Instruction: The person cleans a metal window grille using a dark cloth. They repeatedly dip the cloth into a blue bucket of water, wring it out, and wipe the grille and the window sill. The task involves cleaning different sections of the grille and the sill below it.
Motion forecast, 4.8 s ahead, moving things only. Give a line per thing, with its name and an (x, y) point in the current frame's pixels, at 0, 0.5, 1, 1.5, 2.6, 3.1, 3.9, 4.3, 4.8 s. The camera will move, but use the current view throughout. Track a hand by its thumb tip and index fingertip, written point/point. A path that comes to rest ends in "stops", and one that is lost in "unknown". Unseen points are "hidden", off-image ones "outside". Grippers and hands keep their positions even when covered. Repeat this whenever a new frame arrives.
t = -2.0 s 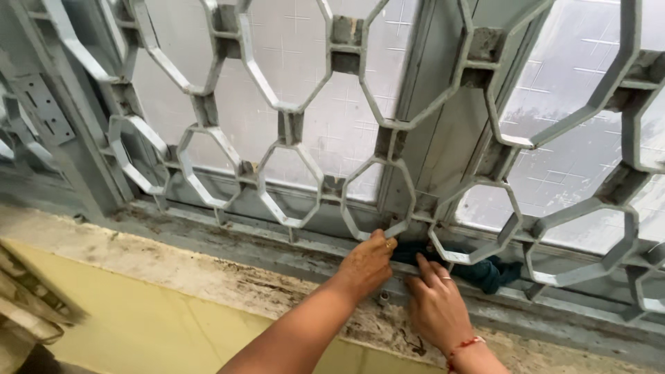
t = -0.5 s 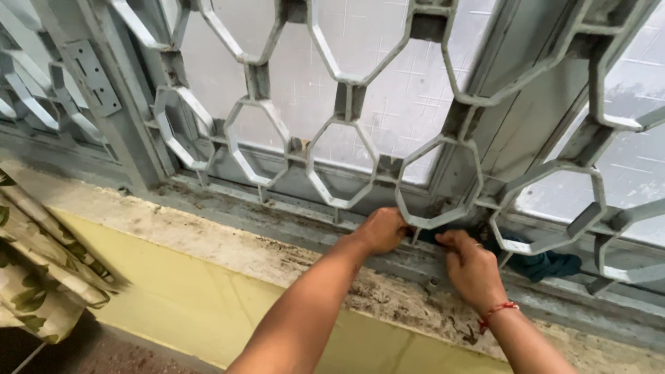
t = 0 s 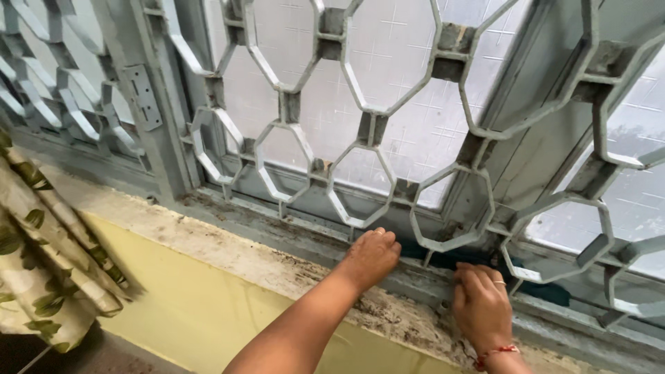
dark teal cloth: (473, 264) (476, 265) (465, 263) (460, 262) (433, 302) (390, 276) (355, 264) (326, 248) (246, 257)
left hand: (394, 253)/(391, 253) (385, 257)/(387, 251) (379, 255)/(381, 252) (422, 274)/(437, 254) (399, 255)/(400, 234) (350, 278)/(345, 252) (300, 262)/(300, 242) (271, 270)/(254, 238) (223, 266)/(216, 240)
right hand: (462, 284)/(458, 277) (468, 293)/(467, 284) (478, 282)/(474, 257) (436, 285)/(433, 274) (435, 328)/(429, 293) (379, 242)/(407, 228) (363, 277)/(360, 262) (319, 258)/(322, 237) (253, 269)/(232, 250)

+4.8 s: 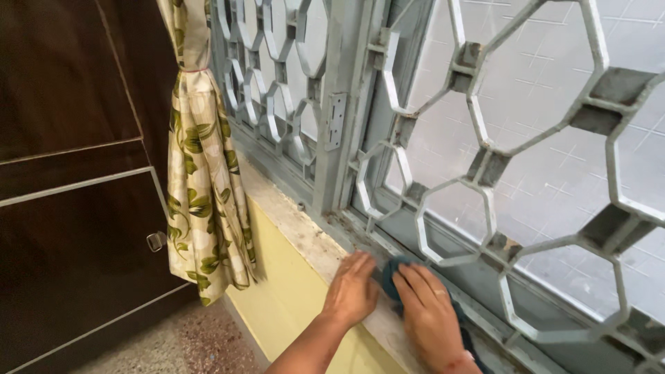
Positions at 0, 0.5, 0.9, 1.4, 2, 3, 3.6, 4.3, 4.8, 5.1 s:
dark teal cloth: (407, 287) (388, 269) (389, 255) (389, 269) (420, 306) outside (521, 359) (384, 297) (405, 300) (392, 286)
left hand: (374, 286)/(373, 261) (369, 306)/(355, 268) (344, 285)/(330, 262) (347, 298)/(334, 269) (369, 302)/(374, 274) outside outside (369, 282)/(345, 257) (393, 297)/(387, 274) outside/(534, 355)
right hand: (409, 300)/(398, 276) (380, 260)/(376, 234) (353, 250)/(348, 226) (355, 251)/(343, 227) (425, 327)/(418, 297) outside outside/(570, 357) (429, 307)/(421, 290) (480, 308)/(478, 289) outside/(601, 352)

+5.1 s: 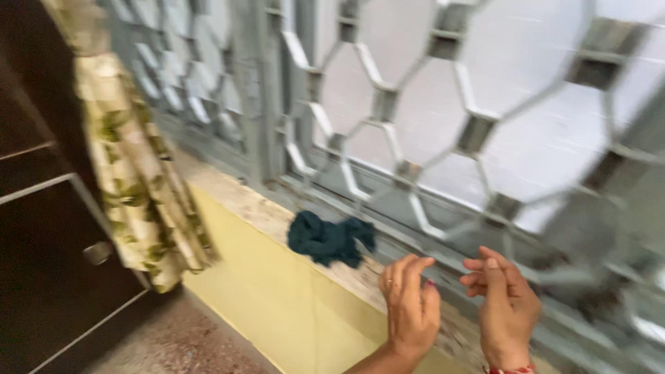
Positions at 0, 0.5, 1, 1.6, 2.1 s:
left hand: (429, 283)/(428, 258) outside outside outside outside
right hand: (492, 262)/(481, 251) outside outside outside outside

